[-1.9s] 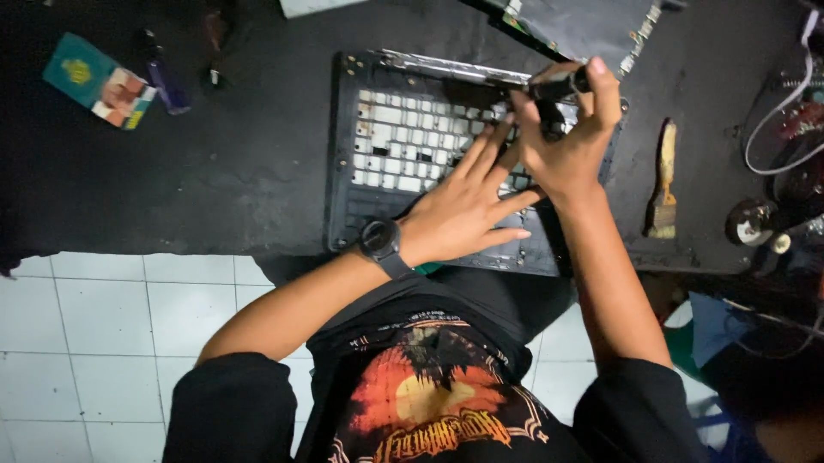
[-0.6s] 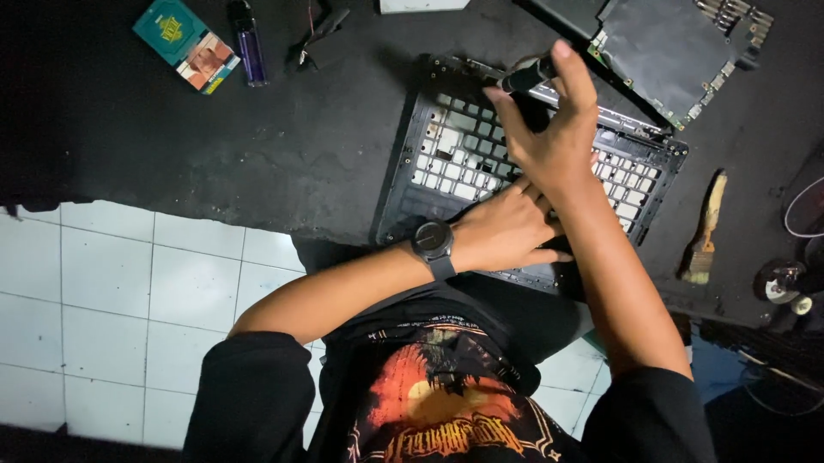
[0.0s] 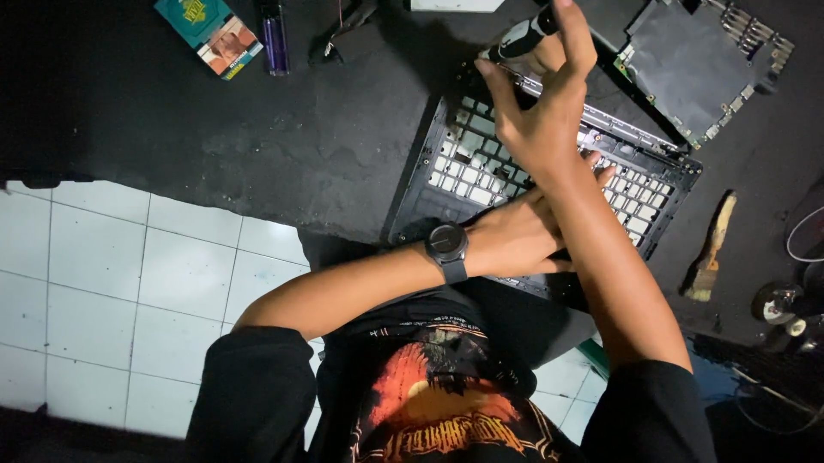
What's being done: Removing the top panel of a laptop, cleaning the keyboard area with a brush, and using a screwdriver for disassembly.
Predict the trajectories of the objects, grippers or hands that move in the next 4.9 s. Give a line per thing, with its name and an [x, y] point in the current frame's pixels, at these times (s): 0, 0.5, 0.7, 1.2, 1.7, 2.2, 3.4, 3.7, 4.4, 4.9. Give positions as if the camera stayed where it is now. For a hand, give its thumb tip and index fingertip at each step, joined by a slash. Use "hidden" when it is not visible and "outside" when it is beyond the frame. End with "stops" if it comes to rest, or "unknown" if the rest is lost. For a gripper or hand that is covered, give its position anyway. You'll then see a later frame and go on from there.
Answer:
black and silver screwdriver: [520, 39] [520, 49] [529, 44] [521, 49] [501, 57] [460, 114] [652, 290] [625, 258] [619, 270] [680, 282]
left hand: [571, 273]/[589, 230] [569, 268]/[601, 214] [572, 269]/[605, 211] [570, 270]/[600, 213] [571, 268]/[592, 218] [575, 271]/[595, 220] [569, 222]/[600, 202] [531, 237]/[566, 203] [537, 237]/[572, 203] [540, 238]/[574, 203]
right hand: [482, 57]/[562, 10] [485, 62]/[559, 21] [488, 58]/[574, 27] [484, 64]/[562, 25] [468, 74]/[538, 34] [438, 144]/[484, 75] [607, 271]/[714, 312] [583, 247]/[674, 266] [577, 257]/[671, 285] [634, 264]/[748, 306]

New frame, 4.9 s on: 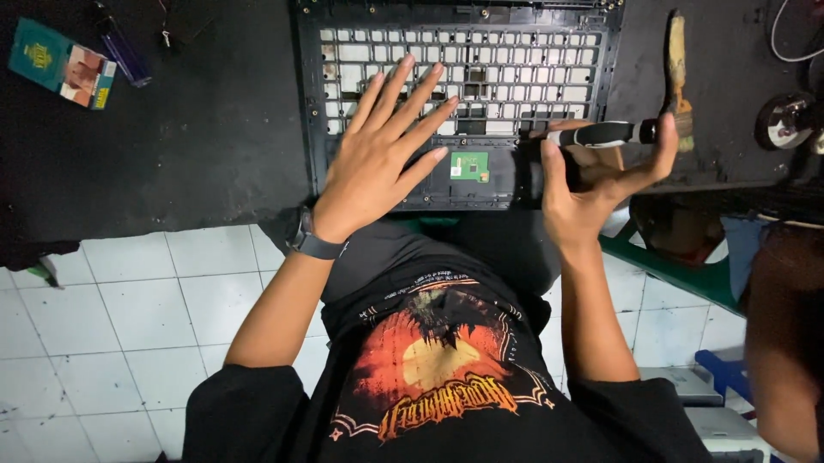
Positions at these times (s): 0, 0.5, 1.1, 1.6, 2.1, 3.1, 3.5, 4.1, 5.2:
black and silver screwdriver: [596, 134] [580, 143] [682, 149] [669, 150] [691, 148] [638, 156] [665, 184] [649, 190] [656, 207]
right hand: [554, 135]/[663, 127] [535, 140]/[633, 139] [641, 142]/[757, 158] [616, 141]/[738, 155] [643, 143]/[770, 148] [592, 154]/[696, 157] [626, 184]/[744, 184] [610, 190]/[715, 189] [617, 208]/[716, 215]

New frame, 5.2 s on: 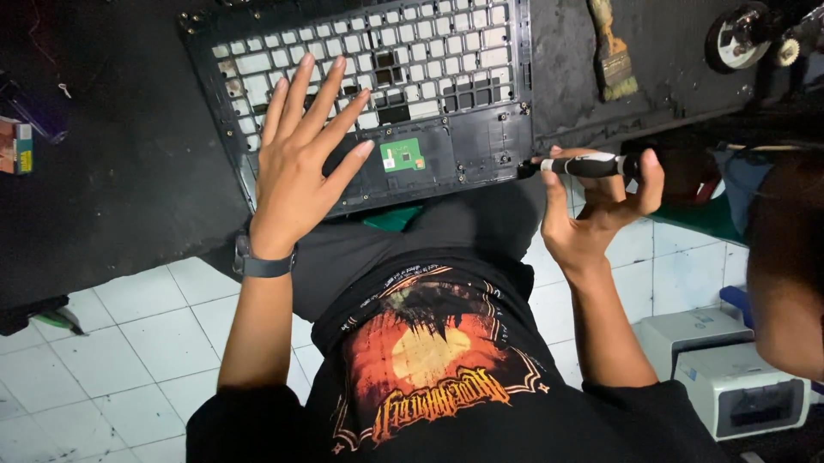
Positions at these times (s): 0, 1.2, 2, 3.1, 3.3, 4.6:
black and silver screwdriver: [586, 165] [521, 160] [505, 169] [495, 177] [561, 187] [542, 186]
left hand: [368, 140]/[371, 90] [368, 139]/[368, 87] [363, 135]/[367, 87] [345, 114]/[358, 76] [337, 117]/[347, 80] [92, 181]/[91, 163]
right hand: [554, 170]/[638, 163] [489, 161]/[566, 148] [474, 174]/[537, 168] [465, 178]/[530, 178] [521, 185]/[622, 195] [525, 200]/[517, 202]

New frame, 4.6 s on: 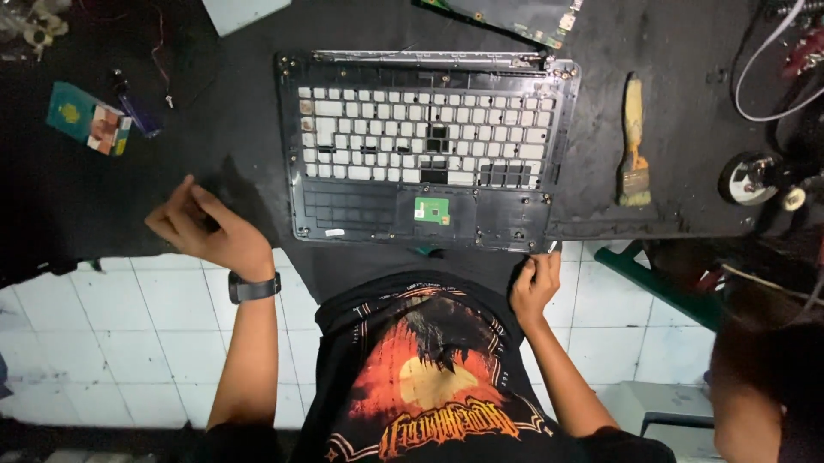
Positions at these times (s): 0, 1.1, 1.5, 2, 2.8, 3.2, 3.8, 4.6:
black and silver screwdriver: [552, 250] [538, 245] [542, 251] [567, 260] [552, 248] [550, 246] [549, 246] [574, 254]
black laptop top panel with key grid: [425, 152] [425, 152] [425, 152] [431, 154] [435, 123] [439, 125] [438, 129] [438, 136]
left hand: [188, 190]/[190, 175] [186, 194]/[185, 181] [341, 148]/[340, 118] [427, 74]/[422, 68] [419, 27]/[438, 20] [438, 44]/[439, 37] [426, 43]/[439, 29] [392, 71]/[387, 36]
right hand: [534, 259]/[527, 258] [528, 243]/[527, 227] [532, 250]/[527, 256] [550, 278]/[538, 266] [537, 265]/[529, 253] [537, 263]/[527, 251] [537, 261]/[526, 250] [552, 264]/[560, 241]

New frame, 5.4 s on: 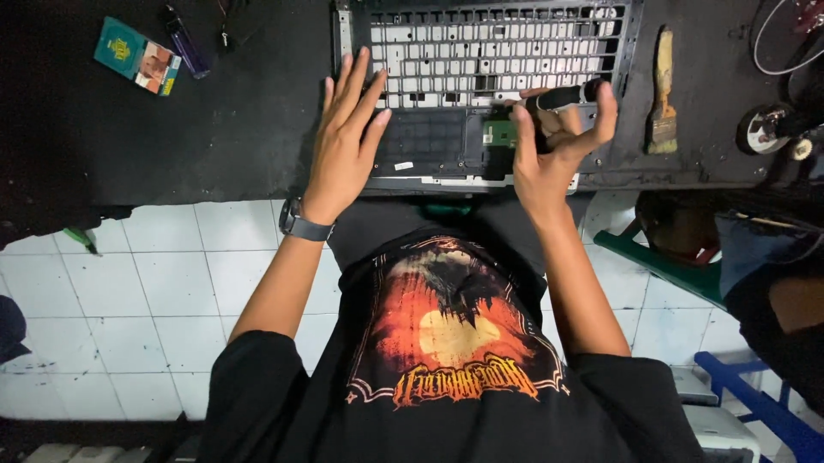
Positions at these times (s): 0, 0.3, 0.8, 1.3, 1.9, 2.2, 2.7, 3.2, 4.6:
black and silver screwdriver: [556, 98] [551, 100] [535, 110] [511, 151] [474, 170] [482, 156] [484, 156] [473, 170] [388, 165]
left hand: [387, 114]/[385, 70] [385, 113]/[386, 72] [369, 109]/[372, 70] [369, 108]/[372, 73] [362, 111]/[373, 77] [363, 111]/[372, 79] [361, 112]/[372, 81] [359, 116]/[372, 84] [373, 112]/[385, 91]
right hand: [526, 108]/[600, 93] [521, 108]/[590, 100] [511, 118]/[571, 114] [486, 158]/[549, 143] [461, 173]/[480, 174] [460, 165]/[506, 149] [460, 165]/[510, 150] [447, 176]/[492, 173] [380, 173]/[389, 164]

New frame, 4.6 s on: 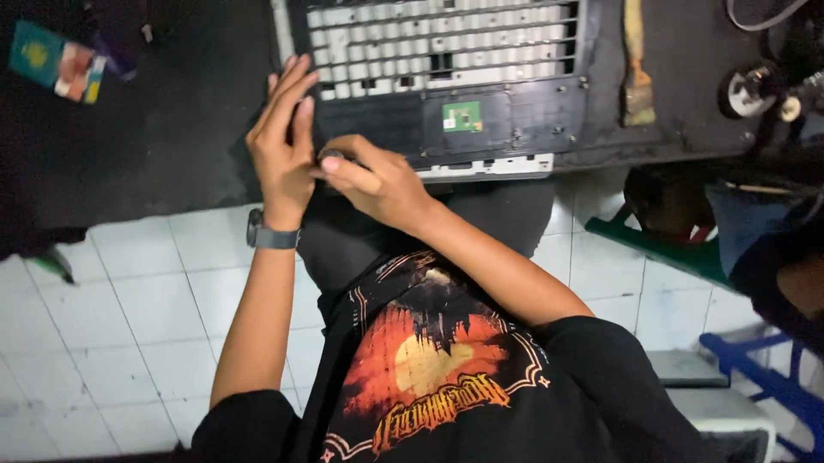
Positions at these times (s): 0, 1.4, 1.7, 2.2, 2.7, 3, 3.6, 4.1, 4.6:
black and silver screwdriver: [331, 158] [331, 167] [334, 161] [330, 171] [342, 169] [319, 171] [360, 172] [689, 18] [670, 10]
left hand: [307, 100]/[319, 76] [303, 91]/[312, 69] [303, 93]/[311, 70] [302, 93]/[313, 71] [309, 92]/[319, 73] [313, 97]/[319, 72] [326, 96]/[322, 77] [317, 102]/[324, 83] [317, 102]/[324, 81]
right hand: [328, 170]/[326, 156] [330, 173]/[318, 165] [329, 174]/[324, 162] [325, 182]/[317, 180] [330, 187]/[322, 177] [327, 173]/[291, 178] [353, 186]/[358, 167] [689, 52]/outside [626, 55]/[660, 68]

